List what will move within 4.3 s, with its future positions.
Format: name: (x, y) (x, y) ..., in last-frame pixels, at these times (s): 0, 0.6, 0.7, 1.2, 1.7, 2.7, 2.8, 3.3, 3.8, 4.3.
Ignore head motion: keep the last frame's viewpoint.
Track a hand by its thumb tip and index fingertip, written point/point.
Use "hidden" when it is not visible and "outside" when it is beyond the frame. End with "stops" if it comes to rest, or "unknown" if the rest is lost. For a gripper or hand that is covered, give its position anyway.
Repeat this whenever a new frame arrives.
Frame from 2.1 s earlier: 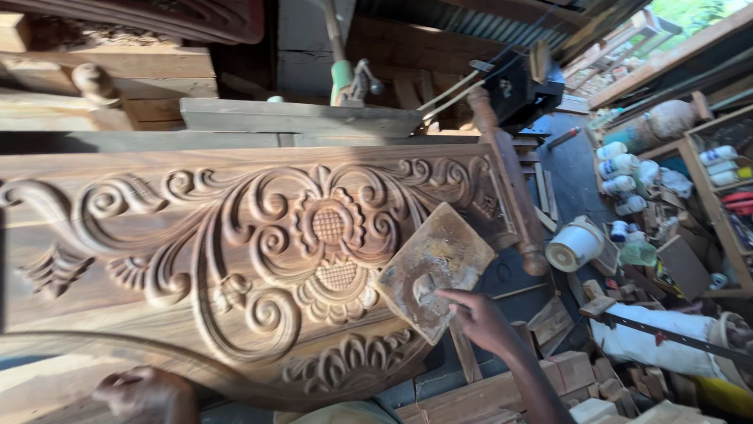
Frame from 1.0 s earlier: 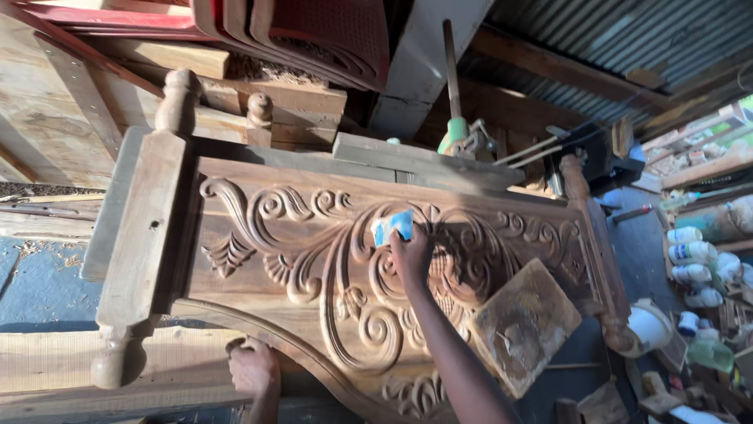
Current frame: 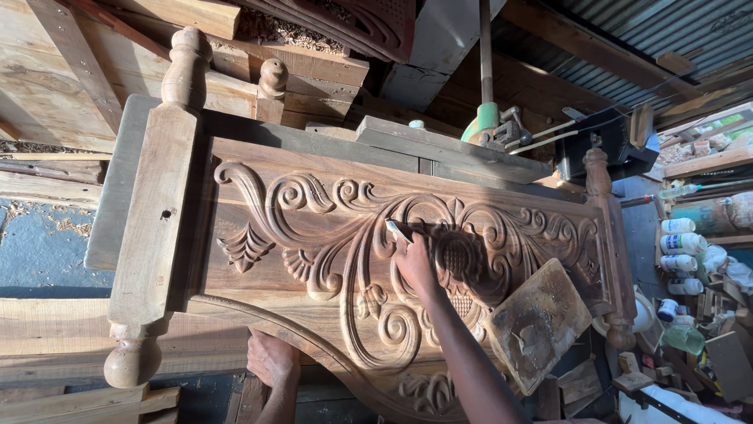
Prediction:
blue metal putty scraper: (399, 232) (419, 223) (413, 222) (405, 221) (455, 218) (391, 291) (382, 248) (387, 217) (398, 222) (394, 217)
left hand: (282, 327)/(264, 333) (273, 333)/(261, 332) (282, 330)/(263, 332) (278, 330)/(263, 332) (270, 336)/(257, 332) (388, 307)/(384, 298) (382, 269)/(370, 247) (392, 231)/(383, 214) (405, 236)/(398, 220) (398, 229)/(393, 215)
right hand: (400, 246)/(412, 242) (413, 235)/(413, 250) (405, 230)/(410, 247) (403, 228)/(410, 237) (447, 223)/(446, 220) (437, 327)/(435, 284) (469, 315)/(478, 273) (472, 375)/(478, 357) (469, 375)/(472, 358) (469, 371)/(468, 356)

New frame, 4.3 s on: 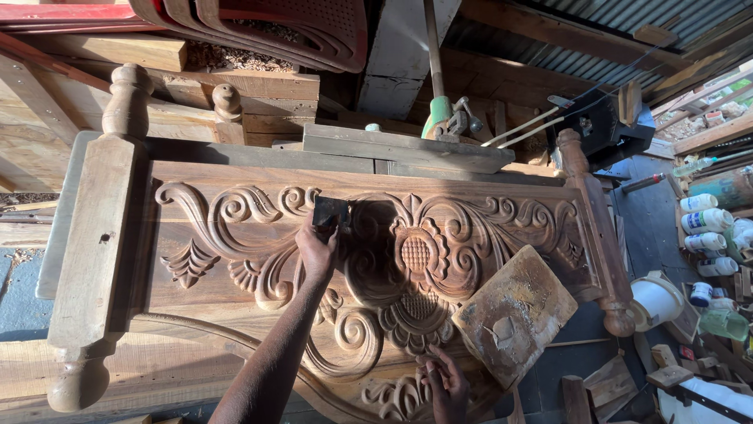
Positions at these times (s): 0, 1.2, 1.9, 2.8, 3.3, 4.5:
blue metal putty scraper: (331, 214) (97, 373) outside (215, 341) (233, 344) (172, 275)
left hand: (336, 225)/(329, 212) (112, 364)/(98, 362) (50, 409)/(36, 404) (216, 349)/(225, 345) (241, 347)/(244, 339) (182, 270)/(173, 268)
right hand: (431, 363)/(433, 348) (372, 263)/(344, 230) (371, 233)/(358, 226) (327, 344)/(312, 317) (298, 368)/(287, 338) (350, 243)/(338, 218)

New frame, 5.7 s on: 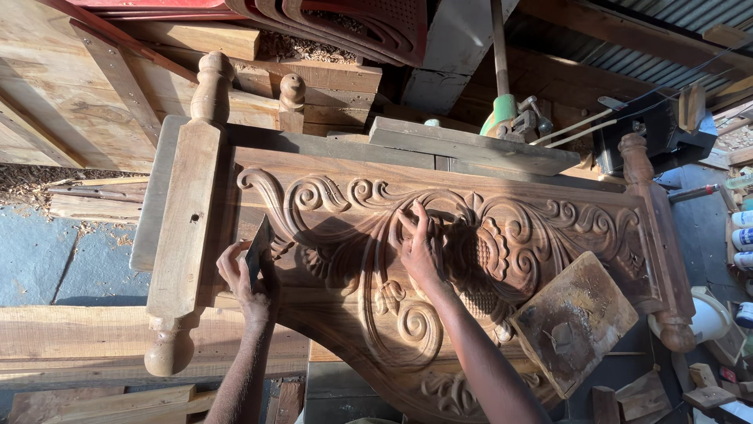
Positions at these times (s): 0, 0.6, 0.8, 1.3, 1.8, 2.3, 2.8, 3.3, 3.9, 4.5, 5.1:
right hand: (407, 240)/(424, 205) (414, 242)/(404, 215) (412, 237)/(400, 215) (411, 235)/(395, 211) (410, 231)/(394, 218) (405, 234)/(392, 216) (409, 238)/(399, 213) (407, 235)/(386, 227) (392, 254)/(371, 216) (396, 247)/(408, 206) (396, 233)/(389, 211)

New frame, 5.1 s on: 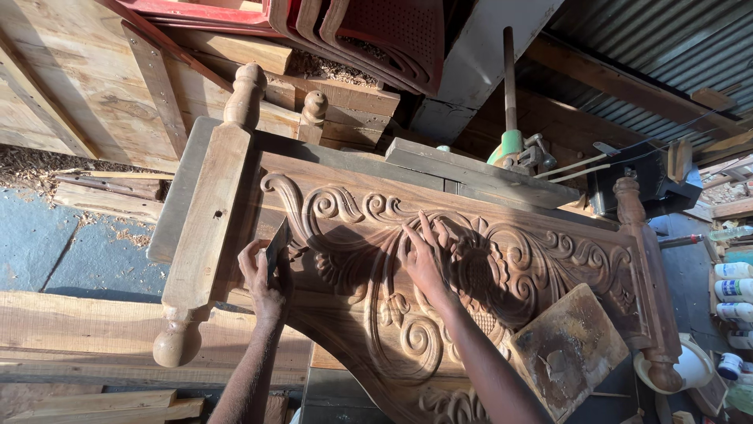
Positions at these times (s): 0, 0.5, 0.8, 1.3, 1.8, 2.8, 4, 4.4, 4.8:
blue metal putty scraper: (277, 249) (275, 248) (274, 249) (274, 249) (273, 249) (274, 250) (275, 249) (274, 252) (327, 289)
left hand: (278, 264)/(271, 247) (281, 270)/(274, 250) (280, 270)/(273, 248) (283, 272)/(273, 249) (281, 269)/(274, 248) (279, 267)/(273, 246) (279, 270)/(273, 249) (278, 266)/(275, 248) (326, 292)/(335, 303)
right hand: (409, 247)/(405, 225) (406, 244)/(400, 227) (409, 250)/(396, 234) (406, 249)/(395, 226) (406, 246)/(396, 226) (413, 259)/(401, 235) (410, 254)/(395, 235) (399, 260)/(381, 253) (408, 313)/(394, 289)

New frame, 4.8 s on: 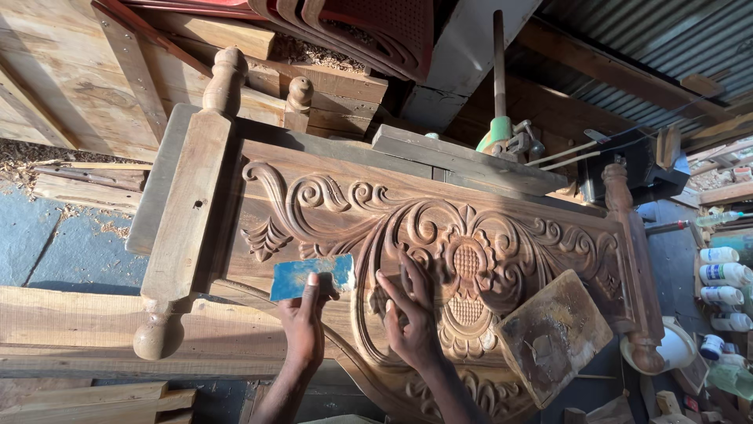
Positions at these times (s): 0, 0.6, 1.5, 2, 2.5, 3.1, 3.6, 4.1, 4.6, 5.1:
blue metal putty scraper: (313, 278) (306, 271) (224, 235) (237, 237) stops
left hand: (312, 280)/(321, 292) (300, 273)/(307, 282) (231, 235)/(230, 231) (241, 242)/(238, 237) (244, 245)/(238, 238) (242, 247)/(236, 240) (244, 250)/(235, 241) (242, 250)/(233, 241) (242, 250)/(236, 240) (241, 247)/(225, 233)
right hand: (394, 300)/(379, 276) (400, 296)/(377, 289) (383, 245)/(376, 218) (389, 243)/(376, 215) (390, 235)/(378, 215) (377, 241)/(370, 217) (369, 236)/(366, 227) (386, 229)/(361, 221) (401, 225)/(376, 216) (387, 232)/(363, 218)

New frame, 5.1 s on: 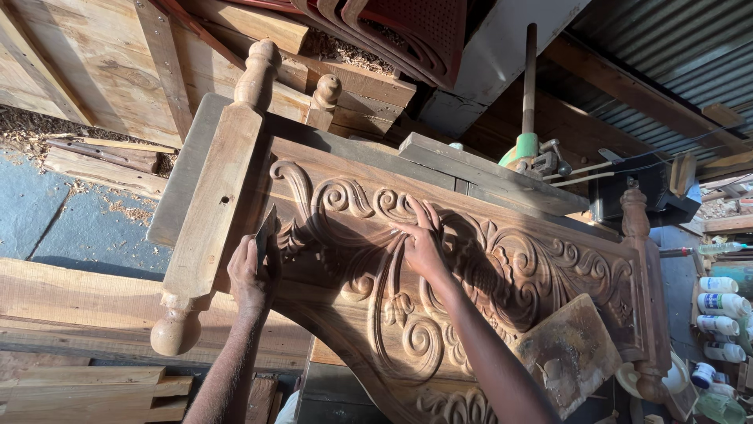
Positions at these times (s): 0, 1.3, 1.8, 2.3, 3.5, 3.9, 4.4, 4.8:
right hand: (413, 243)/(391, 227) (428, 238)/(398, 233) (428, 239)/(409, 221) (412, 252)/(398, 241) (407, 245)/(399, 235) (416, 241)/(393, 228) (423, 238)/(399, 234) (404, 246)/(388, 232)

